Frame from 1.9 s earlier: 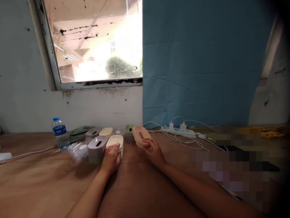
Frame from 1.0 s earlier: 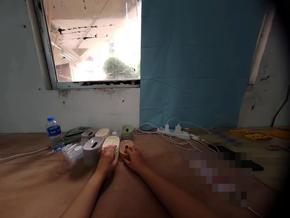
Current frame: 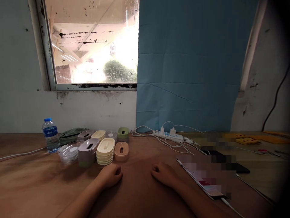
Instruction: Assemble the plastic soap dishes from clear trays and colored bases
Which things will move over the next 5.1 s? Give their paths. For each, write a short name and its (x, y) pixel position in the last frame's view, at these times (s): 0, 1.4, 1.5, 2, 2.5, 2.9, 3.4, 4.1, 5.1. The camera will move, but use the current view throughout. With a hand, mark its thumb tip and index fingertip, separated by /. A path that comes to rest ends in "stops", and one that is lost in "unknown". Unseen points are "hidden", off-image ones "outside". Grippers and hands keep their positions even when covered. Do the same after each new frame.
pink slotted soap dish base: (121, 151) (121, 151) (121, 151) (121, 151) (121, 151) (121, 151) (121, 151) (122, 150) (141, 160)
cream soap dish tray: (106, 146) (106, 146) (106, 146) (108, 145) (107, 145) (128, 147) (145, 175) (145, 176) (145, 182)
left hand: (121, 172)/(117, 178) (126, 167)/(126, 168) (126, 163)/(129, 160) (115, 152)/(116, 146) (112, 151)/(112, 147) (127, 160)/(127, 159) (135, 189)/(134, 179) (122, 159)/(127, 152) (130, 173)/(127, 163)
right hand: (155, 171)/(157, 176) (155, 170)/(157, 175) (155, 171)/(156, 175) (156, 172)/(156, 175) (155, 172)/(157, 175) (156, 164)/(159, 168) (155, 188)/(148, 169) (155, 193)/(146, 167) (157, 168)/(153, 146)

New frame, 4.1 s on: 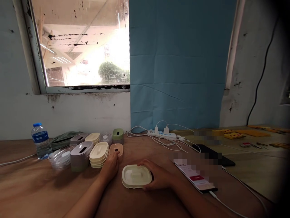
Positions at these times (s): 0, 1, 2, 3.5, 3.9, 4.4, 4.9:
pink slotted soap dish base: (116, 151) (134, 160) (135, 171) (136, 174) stops
cream soap dish tray: (136, 176) (135, 182) (135, 182) (136, 186) stops
left hand: (116, 161)/(121, 153) (122, 174)/(119, 164) (127, 180)/(125, 156) (128, 187)/(128, 167) (131, 183)/(130, 159) (109, 138)/(108, 136) (108, 137)/(108, 138)
right hand: (147, 192)/(138, 167) (149, 167)/(146, 146) (145, 185)/(148, 166) (146, 193)/(141, 166) (146, 193)/(140, 166) (147, 192)/(140, 168) (147, 193)/(139, 168)

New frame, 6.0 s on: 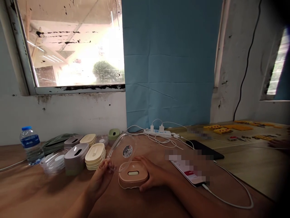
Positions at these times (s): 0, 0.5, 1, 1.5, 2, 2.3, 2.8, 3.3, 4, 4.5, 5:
pink slotted soap dish base: (133, 174) (132, 175) (132, 180) (132, 180) (132, 180) (131, 176) (130, 177) (133, 168) (141, 146) (143, 140) (144, 140)
cream soap dish tray: (132, 186) (131, 188) (133, 190) (133, 190) (133, 190) (131, 188) (130, 189) (131, 179) hidden hidden hidden
clear lid with round sticker: (122, 152) (127, 155) (141, 164) (132, 172) (131, 171) (131, 172) (130, 172) (133, 164) (141, 144) (143, 137) (144, 137)
left hand: (107, 162)/(108, 166) (117, 169)/(118, 168) (128, 179)/(130, 171) (125, 188)/(121, 158) (124, 184)/(121, 159) (125, 181)/(124, 164) (122, 177)/(123, 165) (119, 167)/(118, 165) (114, 168)/(115, 169) (111, 167)/(113, 167) (99, 160)/(101, 156)
right hand: (144, 193)/(135, 158) (134, 186)/(133, 156) (136, 179)/(137, 152) (143, 185)/(135, 155) (142, 186)/(136, 154) (142, 189)/(137, 159) (139, 187)/(137, 160) (135, 176)/(139, 158) (144, 153)/(141, 145) (145, 145)/(143, 137) (133, 152)/(127, 141)

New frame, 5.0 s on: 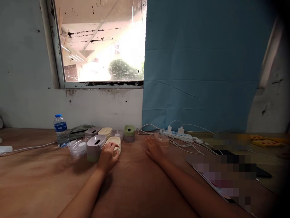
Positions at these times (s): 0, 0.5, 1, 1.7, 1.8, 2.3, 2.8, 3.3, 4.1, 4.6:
green slotted soap dish base: (129, 130) (129, 129) (135, 122) (154, 153) (152, 158) (150, 170) (151, 175) (152, 175) (152, 173) (150, 172)
cream soap dish tray: (114, 144) (113, 143) (115, 140) (153, 180) (153, 180) (153, 180) (155, 191) (157, 190) (156, 187) (152, 185)
clear lid with round sticker: (117, 134) (117, 134) (117, 134) (117, 134) (117, 134) (117, 134) (117, 134) (117, 134) (120, 136) (130, 138)
left hand: (117, 151)/(120, 148) (117, 152)/(118, 148) (119, 149)/(118, 144) (129, 166)/(132, 161) (129, 163)/(130, 153) (138, 178)/(136, 155) (140, 188)/(139, 163) (135, 167)/(136, 156) (120, 136)/(120, 132) (123, 138)/(119, 138)
right hand: (150, 149)/(144, 137) (127, 139)/(129, 130) (133, 129)/(135, 127) (167, 168)/(167, 163) (166, 171)/(165, 165) (166, 178)/(162, 171) (163, 197)/(152, 170) (164, 197)/(153, 168) (164, 195)/(154, 167) (161, 193)/(156, 156)

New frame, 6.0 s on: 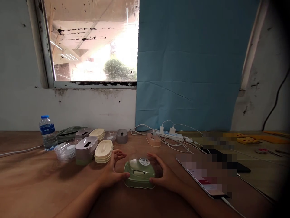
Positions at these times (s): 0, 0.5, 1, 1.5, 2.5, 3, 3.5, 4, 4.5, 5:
green slotted soap dish base: (139, 174) (138, 174) (139, 173) (138, 174) (134, 169) (134, 169) (135, 172) (132, 171) (136, 168) (141, 131)
clear lid with round sticker: (140, 166) (139, 169) (140, 171) (144, 169) (158, 194) (134, 165) (136, 168) (135, 167) (137, 164) (142, 128)
left hand: (128, 175)/(123, 153) (129, 191)/(127, 158) (130, 185)/(127, 158) (129, 191)/(127, 159) (149, 217)/(146, 171) (130, 173)/(121, 155) (132, 180)/(126, 155) (129, 180)/(125, 156) (128, 174)/(127, 161) (120, 163)/(118, 155)
right hand: (151, 181)/(149, 154) (148, 186)/(144, 161) (151, 193)/(145, 164) (152, 186)/(148, 160) (150, 164)/(141, 185) (151, 171)/(151, 162) (152, 188)/(143, 163) (153, 188)/(142, 162) (147, 188)/(144, 163) (142, 138)/(147, 129)

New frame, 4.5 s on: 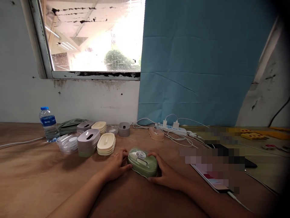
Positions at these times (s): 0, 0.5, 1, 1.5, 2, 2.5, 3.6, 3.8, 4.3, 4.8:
green slotted soap dish base: (143, 163) (146, 124) (156, 128) stops
clear lid with round sticker: (142, 158) (147, 121) (156, 125) stops
gray slotted soap dish base: (124, 126) (124, 126) (124, 126) (124, 126) (124, 126) (123, 126) (150, 134) (150, 138) (137, 150) (138, 157)
cream soap dish tray: (106, 141) (106, 141) (106, 141) (106, 141) (106, 141) (106, 140) (133, 153) (139, 164) (138, 168) (138, 168)
left hand: (132, 166)/(130, 154) (123, 155)/(121, 148) (123, 157)/(122, 150) (123, 157)/(122, 151) (122, 156)/(123, 151) (111, 149)/(114, 142) (127, 161)/(126, 157) (126, 170)/(128, 166) (123, 154)/(121, 143) (128, 162)/(125, 148)
right hand: (151, 181)/(148, 156) (145, 131)/(151, 123) (154, 131)/(161, 124) (154, 134)/(163, 124) (154, 132)/(165, 122) (121, 139)/(122, 130) (152, 146)/(154, 144) (154, 151)/(156, 151) (148, 163)/(148, 159) (150, 167)/(149, 157)

